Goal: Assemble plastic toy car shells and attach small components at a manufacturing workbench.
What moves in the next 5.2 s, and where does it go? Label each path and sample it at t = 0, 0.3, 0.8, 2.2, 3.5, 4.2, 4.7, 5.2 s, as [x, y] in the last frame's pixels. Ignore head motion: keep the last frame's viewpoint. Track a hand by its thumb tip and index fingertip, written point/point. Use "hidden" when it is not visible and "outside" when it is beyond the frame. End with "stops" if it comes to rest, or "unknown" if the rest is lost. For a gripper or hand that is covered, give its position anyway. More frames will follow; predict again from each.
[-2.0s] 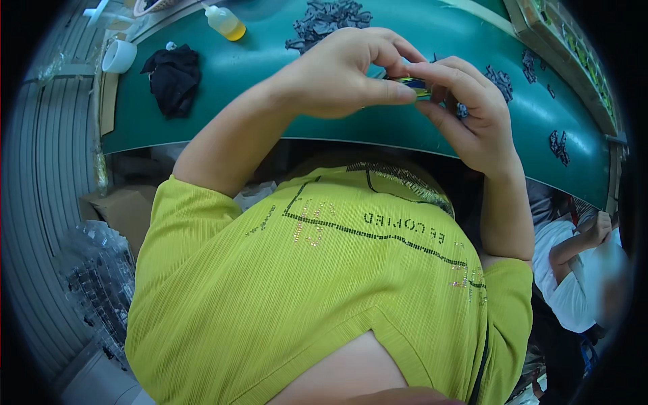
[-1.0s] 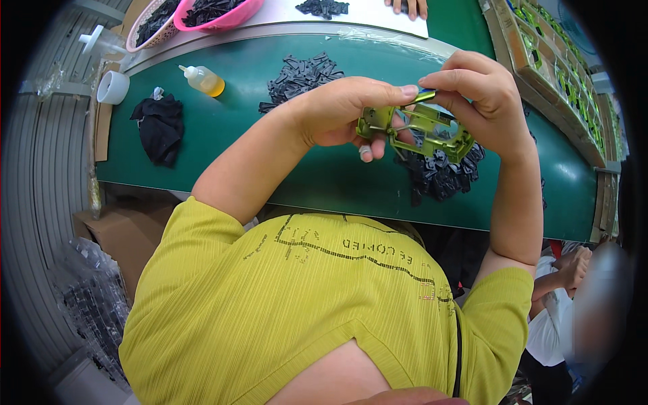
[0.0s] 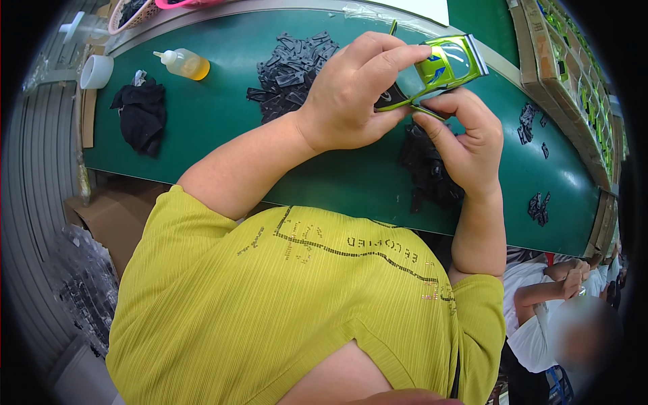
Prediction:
lime green toy car shell: [425, 73] [427, 76] [433, 73] [448, 95] [418, 82] [409, 79] [415, 76] [417, 86]
left hand: [401, 102]/[429, 57] [399, 100]/[432, 64] [394, 93]/[430, 64] [397, 98]/[447, 82] [399, 113]/[412, 59] [398, 108]/[406, 56] [393, 105]/[410, 55] [388, 107]/[419, 66]
right hand: [419, 116]/[431, 109] [417, 119]/[428, 113] [440, 106]/[430, 117] [434, 114]/[418, 104] [414, 116]/[423, 116] [416, 114]/[424, 115] [415, 119]/[439, 119] [412, 131]/[435, 130]

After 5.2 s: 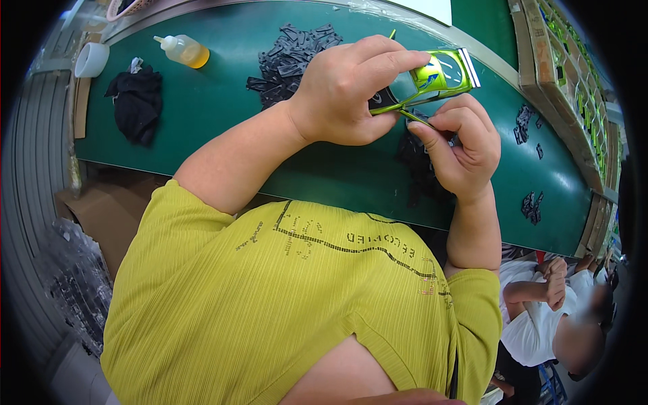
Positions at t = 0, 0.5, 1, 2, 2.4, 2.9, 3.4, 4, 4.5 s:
lime green toy car shell: [420, 81] [416, 82] [414, 85] [423, 126] [421, 128] [427, 107] [429, 102] [430, 66] [434, 70]
left hand: [389, 100]/[424, 62] [392, 104]/[423, 66] [401, 110]/[408, 59] [398, 81]/[403, 86] [396, 83]/[406, 88] [399, 69]/[408, 76] [408, 127]/[417, 77] [399, 95]/[417, 39] [397, 89]/[418, 40]
right hand: [413, 125]/[436, 125] [405, 120]/[422, 117] [430, 108]/[429, 87] [444, 100]/[443, 86] [446, 100]/[450, 94] [478, 88]/[456, 80] [458, 97]/[459, 81] [424, 116]/[445, 104] [447, 104]/[435, 115]

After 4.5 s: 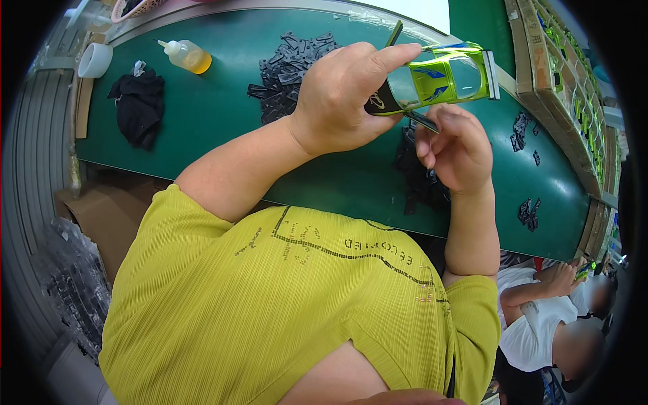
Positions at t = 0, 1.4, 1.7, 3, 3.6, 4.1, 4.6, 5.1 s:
lime green toy car shell: [430, 79] [421, 76] [414, 79] [420, 68] [416, 75] [419, 78] [438, 85] [442, 89]
left hand: [394, 98]/[414, 50] [395, 103]/[405, 54] [391, 104]/[398, 58] [399, 98]/[403, 50] [393, 102]/[399, 56] [395, 99]/[406, 58] [399, 95]/[433, 67] [400, 94]/[436, 71]
right hand: [443, 112]/[431, 123] [423, 122]/[435, 121] [406, 119]/[416, 114] [421, 112]/[435, 108] [417, 117]/[428, 116] [411, 115]/[419, 105] [427, 107]/[417, 119] [427, 108]/[420, 120]

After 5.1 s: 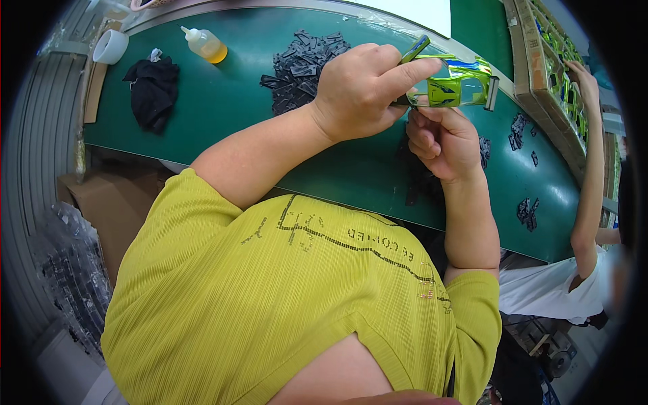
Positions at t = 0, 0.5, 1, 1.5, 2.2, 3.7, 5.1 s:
lime green toy car shell: [441, 84] [418, 74] [424, 79] [426, 82] [422, 89] [459, 93] [581, 90]
left hand: [402, 89]/[436, 66] [403, 101]/[403, 55] [405, 108]/[408, 61] [397, 105]/[412, 60] [397, 108]/[407, 67] [407, 106]/[419, 58] [390, 117]/[397, 111]
right hand: [427, 102]/[421, 113] [419, 108]/[427, 101] [423, 117]/[440, 116] [429, 125]/[443, 126] [413, 122]/[427, 122] [492, 106]/[489, 93] [575, 95]/[578, 95]

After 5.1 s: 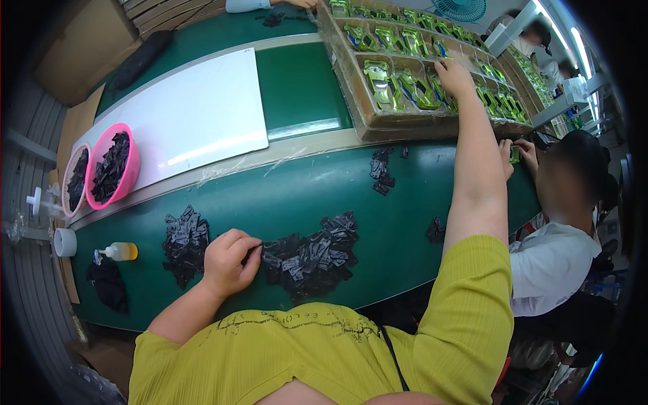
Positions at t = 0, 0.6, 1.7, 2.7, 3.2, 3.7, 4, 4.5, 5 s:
lime green toy car shell: hidden hidden hidden [493, 72] [490, 69] [492, 58] [507, 49] [425, 215] [326, 302]
pile of black plastic parts: [310, 257] [310, 257] [308, 238] [298, 242] stops
right hand: [438, 63]/[443, 58] [427, 149]/[433, 120] [323, 232]/[338, 189] [496, 78]/[500, 80] [486, 71]/[494, 77] [487, 61]/[503, 64] [510, 45]/[506, 48] [458, 211]/[423, 207] [442, 235]/[437, 236]

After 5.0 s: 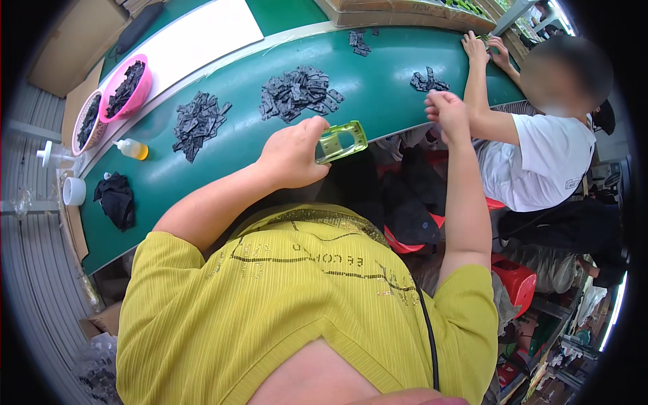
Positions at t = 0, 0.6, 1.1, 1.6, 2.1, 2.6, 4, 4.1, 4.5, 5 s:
lime green toy car shell: [332, 144] [340, 120] [334, 125] [328, 133] [326, 131] [331, 132] [324, 133] [324, 133] [321, 136] [329, 139]
left hand: [324, 162]/[326, 129] [336, 135]/[335, 105] [332, 141]/[331, 112] [321, 129]/[315, 116] [312, 127]/[314, 119] [317, 127]/[318, 119] [314, 129]/[317, 121] [313, 128]/[316, 120] [315, 129]/[316, 123] [319, 130]/[317, 124]
right hand: [428, 90]/[425, 96] [427, 65]/[431, 65] [430, 68]/[436, 66] [356, 101]/[355, 99] [353, 122]/[351, 118] [340, 131]/[359, 130] [335, 125]/[335, 120] [335, 124]/[335, 120] [332, 126]/[333, 122] [340, 128]/[342, 123]

